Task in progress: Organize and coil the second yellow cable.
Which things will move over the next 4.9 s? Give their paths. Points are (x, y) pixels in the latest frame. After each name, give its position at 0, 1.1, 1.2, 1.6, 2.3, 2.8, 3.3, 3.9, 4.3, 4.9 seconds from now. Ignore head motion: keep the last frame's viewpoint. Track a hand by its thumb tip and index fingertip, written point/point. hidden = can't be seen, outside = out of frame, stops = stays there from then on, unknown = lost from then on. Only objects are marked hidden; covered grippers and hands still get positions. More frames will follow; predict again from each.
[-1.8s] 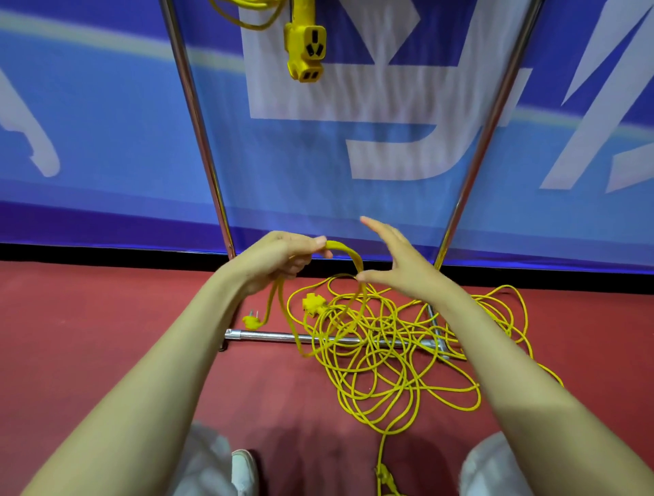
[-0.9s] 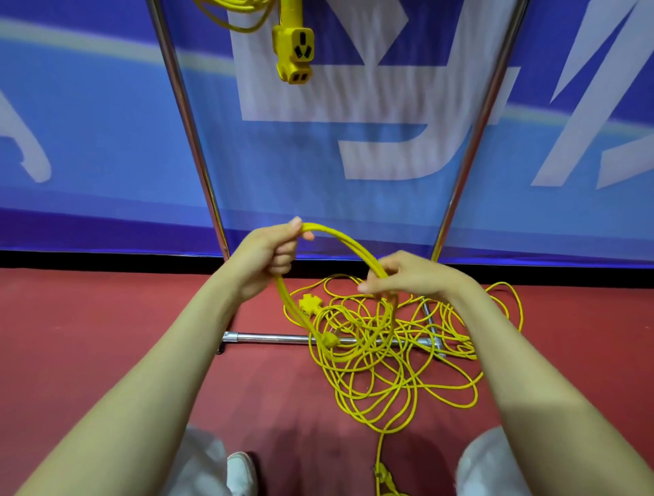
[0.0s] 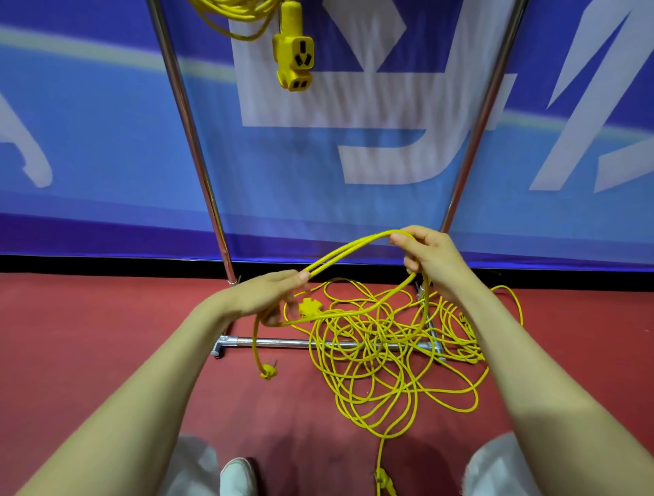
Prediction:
yellow extension cable: (358, 322) (351, 320) (350, 317) (353, 317) (345, 317) (360, 319) (363, 321) (367, 320) stops
left hand: (310, 269)/(310, 290) (296, 245)/(309, 257) (317, 265)/(325, 271) (345, 279)/(347, 269) (317, 237)/(322, 236) (321, 284)/(320, 277) (328, 273)/(336, 266) (337, 263)/(343, 249) (319, 247)/(322, 256) (321, 247)/(334, 242)
right hand: (391, 235)/(389, 241) (384, 260)/(383, 264) (382, 231)/(374, 232) (379, 219)/(366, 218) (347, 281)/(348, 287) (401, 232)/(390, 220) (392, 233)/(384, 231) (368, 239)/(356, 247) (376, 266)/(382, 270) (365, 244)/(354, 246)

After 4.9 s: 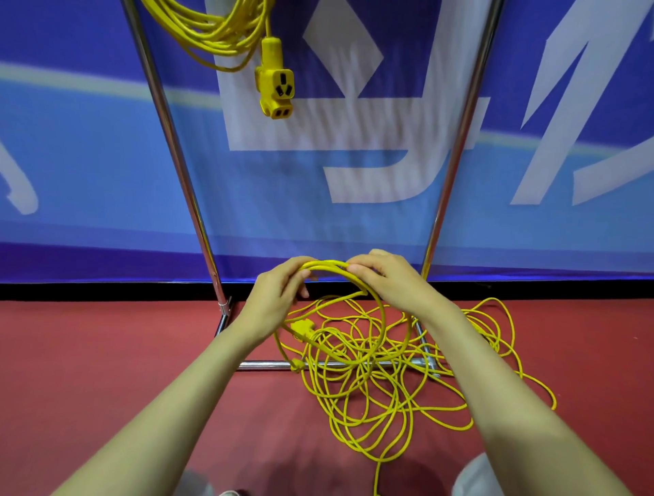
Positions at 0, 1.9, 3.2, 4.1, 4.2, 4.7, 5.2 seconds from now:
yellow extension cable: (354, 337) (346, 342) (342, 335) (331, 338) (331, 340) (333, 337) (338, 338)
left hand: (306, 270)/(319, 265) (313, 282)/(326, 295) (290, 261)/(297, 280) (265, 243)/(274, 258) (272, 252)/(281, 269) (253, 243)/(259, 256) (335, 300)/(339, 303)
right hand: (350, 265)/(340, 267) (357, 277)/(352, 275) (381, 262)/(373, 271) (339, 314)/(324, 312) (338, 304)/(350, 309) (356, 310)/(367, 318) (384, 231)/(372, 236)

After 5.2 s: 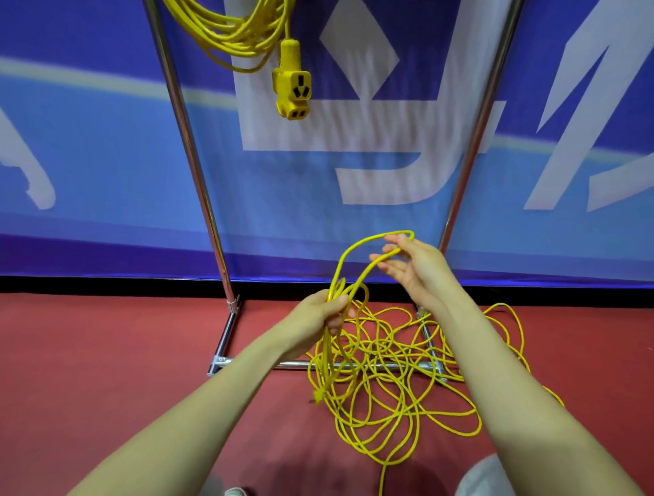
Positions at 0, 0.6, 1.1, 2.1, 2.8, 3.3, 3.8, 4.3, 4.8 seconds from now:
yellow extension cable: (349, 340) (328, 339) (337, 338) (324, 344) (330, 344) (331, 342) (341, 341) (346, 339) (347, 341)
left hand: (347, 302)/(351, 304) (317, 266)/(320, 263) (291, 262)/(303, 261) (283, 260)/(292, 255) (305, 268)/(317, 266) (317, 277)/(329, 283) (323, 276)/(334, 287) (314, 284)/(324, 293) (318, 257)/(331, 283)
right hand: (397, 234)/(385, 238) (323, 329)/(315, 316) (382, 266)/(384, 260) (335, 340)/(316, 330) (319, 302)/(345, 297) (318, 294)/(333, 286) (350, 294)/(340, 249) (359, 268)/(356, 264) (345, 321)/(341, 283)

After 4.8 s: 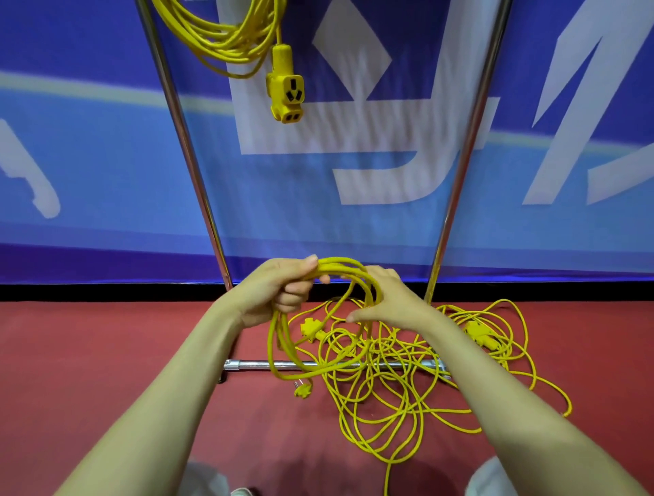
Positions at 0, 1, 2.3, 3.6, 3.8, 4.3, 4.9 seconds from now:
yellow extension cable: (345, 340) (336, 338) (325, 329) (341, 341) (340, 341) (343, 347) (342, 339)
left hand: (313, 257)/(328, 282) (267, 249)/(278, 265) (308, 272)/(310, 276) (305, 283)/(310, 285) (314, 295)/(302, 259) (320, 290)/(320, 291) (315, 283)/(316, 281)
right hand: (343, 320)/(339, 283) (378, 308)/(386, 315) (356, 273)/(357, 271) (356, 284)/(362, 287) (358, 264)/(349, 269) (333, 312)/(343, 280) (352, 274)/(361, 280)

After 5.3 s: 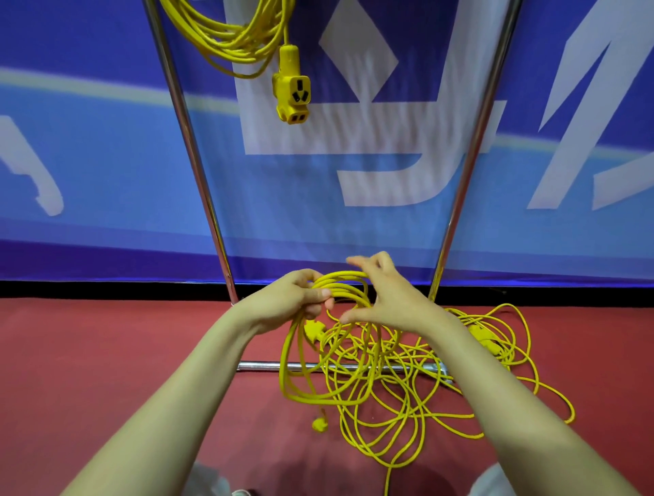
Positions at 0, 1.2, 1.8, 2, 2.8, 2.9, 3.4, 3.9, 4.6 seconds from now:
yellow extension cable: (349, 346) (349, 346) (347, 345) (352, 347) (354, 352) (353, 354) (345, 339) (330, 328) (355, 347)
left hand: (330, 293)/(328, 289) (328, 297)/(321, 290) (323, 294)/(307, 294) (330, 299)/(326, 299) (333, 311)/(340, 321) (336, 315)/(341, 322) (331, 273)/(340, 286) (283, 241)/(293, 252) (363, 326)/(360, 309)
right hand: (340, 313)/(345, 267) (354, 297)/(373, 306) (362, 296)/(368, 296) (368, 289)/(370, 292) (359, 293)/(350, 288) (359, 296)/(350, 292) (359, 306)/(355, 275) (367, 319)/(369, 315) (403, 233)/(400, 247)

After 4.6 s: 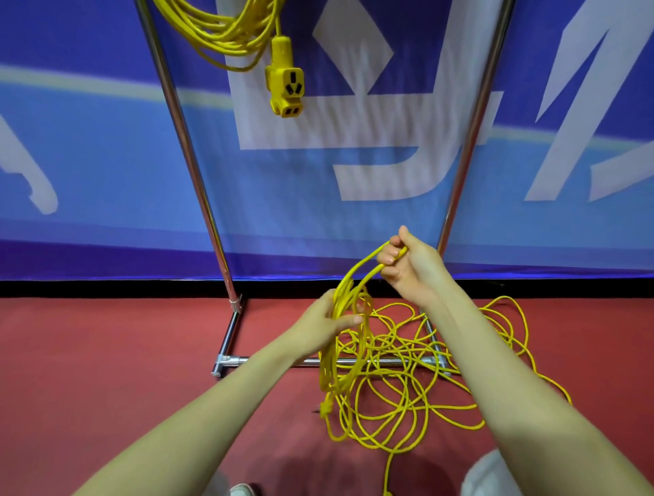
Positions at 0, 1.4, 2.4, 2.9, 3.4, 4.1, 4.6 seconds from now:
yellow extension cable: (353, 342) (334, 342) (335, 337) (342, 344) (346, 348) (344, 342) (341, 340)
left hand: (360, 320)/(357, 304) (321, 318)/(323, 304) (307, 289)/(304, 269) (320, 297)/(324, 263) (332, 308)/(339, 281) (334, 292)/(330, 276) (320, 291)/(303, 290)
right hand: (399, 226)/(396, 240) (358, 265)/(349, 253) (374, 261)/(371, 258) (353, 280)/(341, 276) (347, 280)/(335, 277) (344, 290)/(347, 292) (345, 287)/(348, 292)

